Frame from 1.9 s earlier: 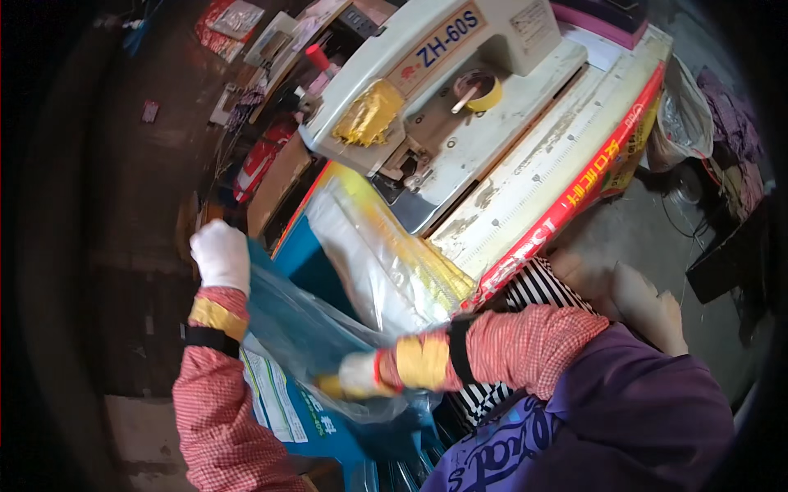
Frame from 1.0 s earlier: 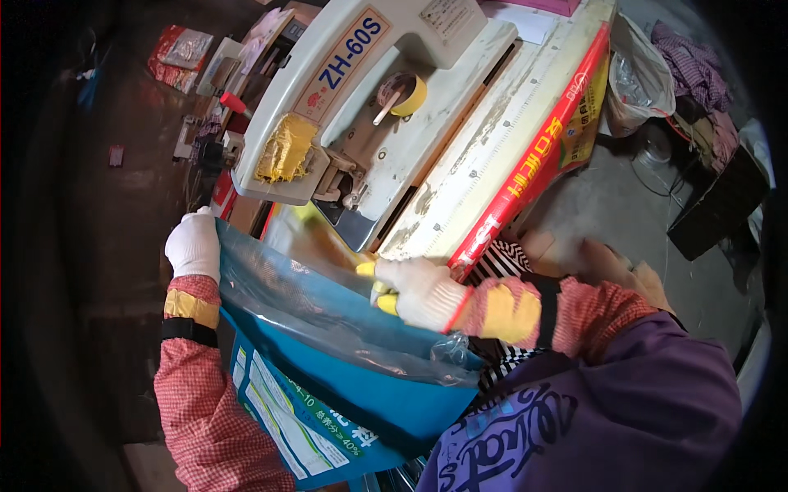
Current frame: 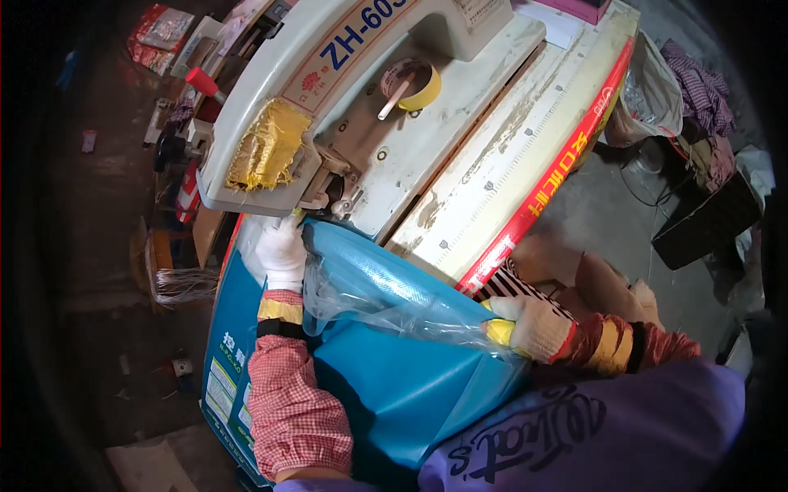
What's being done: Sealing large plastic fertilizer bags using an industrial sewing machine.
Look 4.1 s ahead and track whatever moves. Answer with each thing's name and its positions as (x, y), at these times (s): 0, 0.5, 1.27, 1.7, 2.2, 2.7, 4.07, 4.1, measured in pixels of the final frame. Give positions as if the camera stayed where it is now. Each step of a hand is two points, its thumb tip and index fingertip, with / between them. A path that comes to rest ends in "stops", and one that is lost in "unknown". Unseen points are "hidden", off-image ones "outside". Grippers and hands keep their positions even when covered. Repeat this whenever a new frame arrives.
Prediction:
teal fertilizer bag with clear liner: (400, 369) (388, 371) (330, 315) (300, 266) (281, 291) (299, 320) (273, 308) (267, 307)
left hand: (295, 228)/(294, 212) (314, 239)/(313, 239) (287, 249)/(294, 238) (441, 364)/(434, 324) (329, 484)/(275, 478) (463, 465)/(426, 460) (473, 431)/(431, 420) (459, 428)/(417, 418)
right hand: (484, 329)/(484, 322) (494, 334)/(507, 332) (359, 240)/(349, 238) (349, 246)/(330, 238) (332, 249)/(326, 244) (387, 351)/(378, 337) (335, 245)/(342, 257) (336, 244)/(345, 257)

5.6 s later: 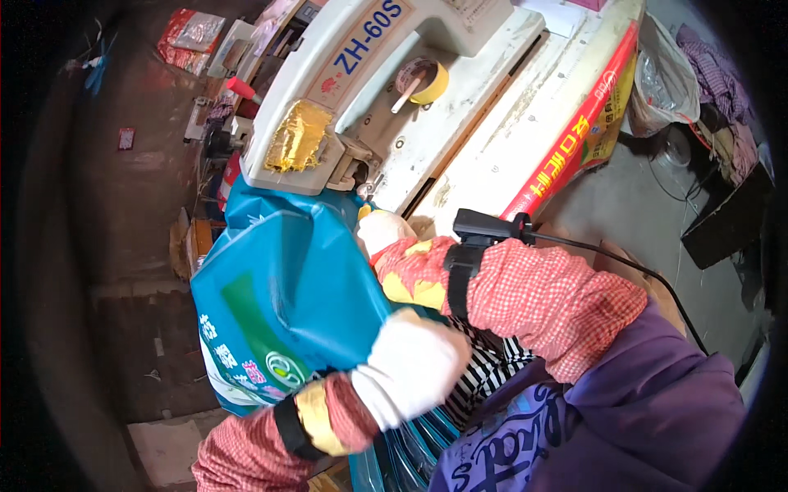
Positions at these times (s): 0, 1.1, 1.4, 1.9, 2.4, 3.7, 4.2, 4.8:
teal fertilizer bag with clear liner: (289, 295) (211, 286) (241, 301) (227, 339) (330, 365) (312, 375) (324, 402) (321, 421)
left hand: (443, 364)/(439, 359) (205, 386)/(175, 375) (269, 358)/(249, 348) (261, 411)/(261, 411) (314, 452)/(312, 447) (326, 441)/(315, 430) (421, 460)/(390, 460) outside/(379, 485)
right hand: (361, 252)/(362, 249) (305, 300)/(302, 295) (313, 269)/(314, 254) (333, 237)/(321, 226) (336, 342)/(325, 327) (368, 365)/(362, 354) (397, 434)/(394, 433) (415, 435)/(404, 438)

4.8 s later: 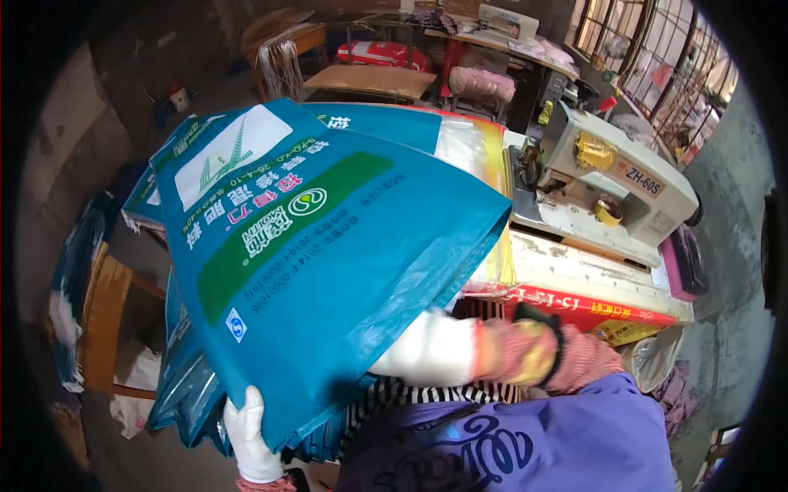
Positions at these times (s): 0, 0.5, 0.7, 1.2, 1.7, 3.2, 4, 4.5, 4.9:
teal fertilizer bag with clear liner: (314, 240) (312, 251) (286, 267) (130, 245) (205, 341) (408, 225) stops
teal fertilizer bag with clear liner: (376, 123) (376, 123) (376, 123) (376, 123) (376, 123) (329, 181) (320, 160) (307, 210) (312, 211)
left hand: (251, 392)/(258, 369) (251, 391)/(261, 378) (238, 372)/(247, 366) (88, 320)/(99, 317) (318, 478)/(303, 462) (424, 201)/(414, 201) (395, 190)/(387, 186) (438, 108)/(450, 90) (417, 97)/(421, 100)
right hand: (395, 356)/(372, 349) (459, 242)/(452, 216) (454, 249)/(448, 221) (273, 223)/(272, 219) (330, 333)/(333, 333) (450, 190)/(454, 196) (400, 148)/(397, 143) (368, 130)/(395, 109) (373, 159)/(359, 152)

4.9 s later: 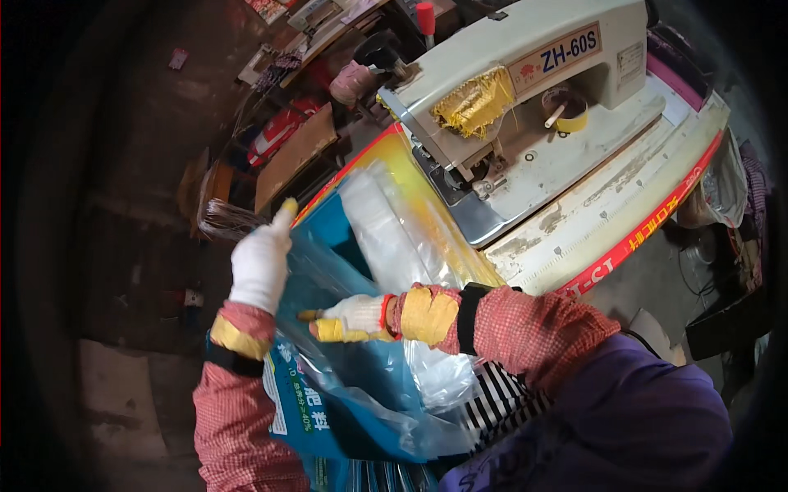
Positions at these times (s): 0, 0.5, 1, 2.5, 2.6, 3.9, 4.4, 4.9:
teal fertilizer bag with clear liner: (332, 363) (356, 334) (387, 347) (457, 335) (443, 335) (364, 273) (376, 280) (387, 301)
left hand: (288, 243)/(296, 235) (246, 114)/(245, 111) (279, 130)/(280, 131) (407, 178)/(405, 166) (397, 161)/(394, 147) (483, 446)/(400, 426) (549, 453)/(515, 454) (520, 473)/(510, 467)
right hand: (313, 338)/(308, 319) (464, 413)/(476, 397) (487, 308)/(473, 264) (538, 311)/(560, 321) (516, 293)/(535, 295) (435, 202)/(437, 192) (483, 389)/(474, 375) (477, 272)/(476, 250)

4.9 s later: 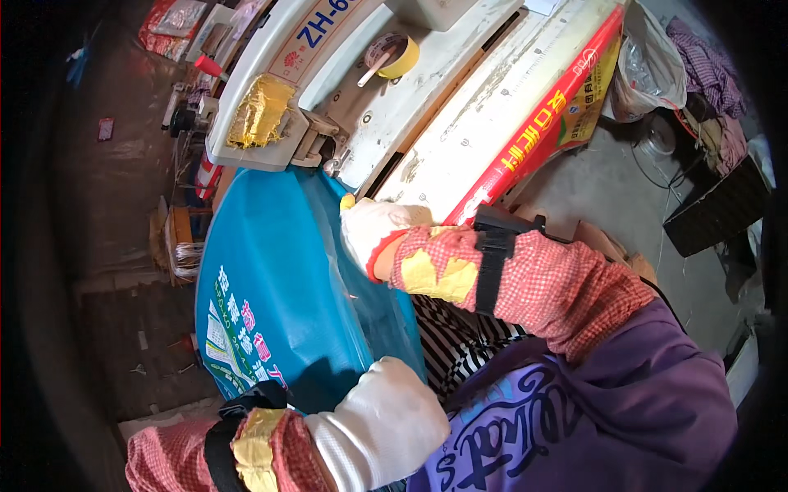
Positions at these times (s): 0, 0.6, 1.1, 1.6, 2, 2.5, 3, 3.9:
teal fertilizer bag with clear liner: (295, 289) (257, 262) (244, 233) (269, 273) (280, 270) (273, 290) (283, 289) (250, 229)
left hand: (410, 434)/(396, 428) (329, 366)/(304, 363) (275, 354)/(261, 347) (422, 352)/(408, 347) (436, 381)/(392, 372) (439, 378)/(414, 371) (442, 349)/(416, 327) (384, 312)/(374, 291)
right hand: (368, 239)/(363, 218) (341, 234)/(343, 216) (343, 240)/(346, 230) (338, 214)/(339, 212) (336, 204)/(347, 206) (342, 288)/(341, 269) (352, 231)/(359, 190) (346, 223)/(358, 223)

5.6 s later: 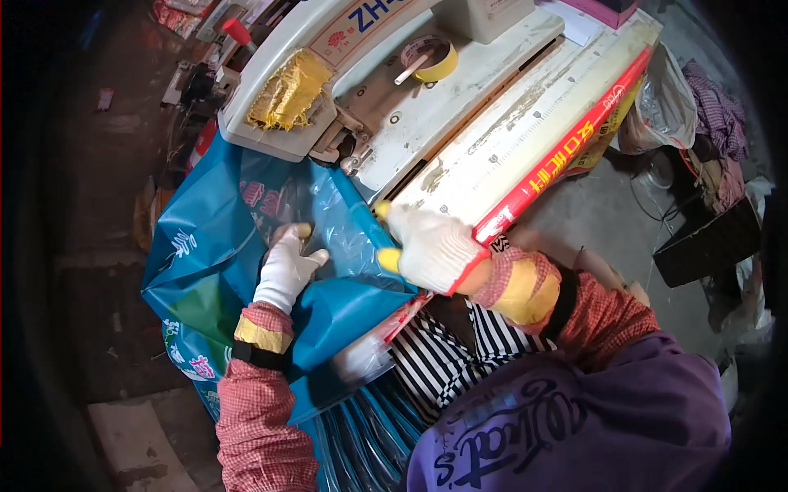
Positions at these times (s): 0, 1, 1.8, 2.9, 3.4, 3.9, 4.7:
teal fertilizer bag with clear liner: (259, 258) (254, 268) (236, 241) (199, 306) (212, 319) (284, 385) (309, 386)
left hand: (326, 262)/(303, 229) (349, 251)/(351, 227) (378, 279)/(374, 271) (237, 372)/(218, 365) (222, 397)/(216, 389) (362, 473)/(352, 474) outside/(398, 485)
right hand: (391, 264)/(390, 231) (376, 208)/(376, 224) (387, 236)/(387, 230) (247, 234)/(249, 218) (338, 265)/(320, 263) (396, 363)/(380, 359) (349, 302)/(343, 297)

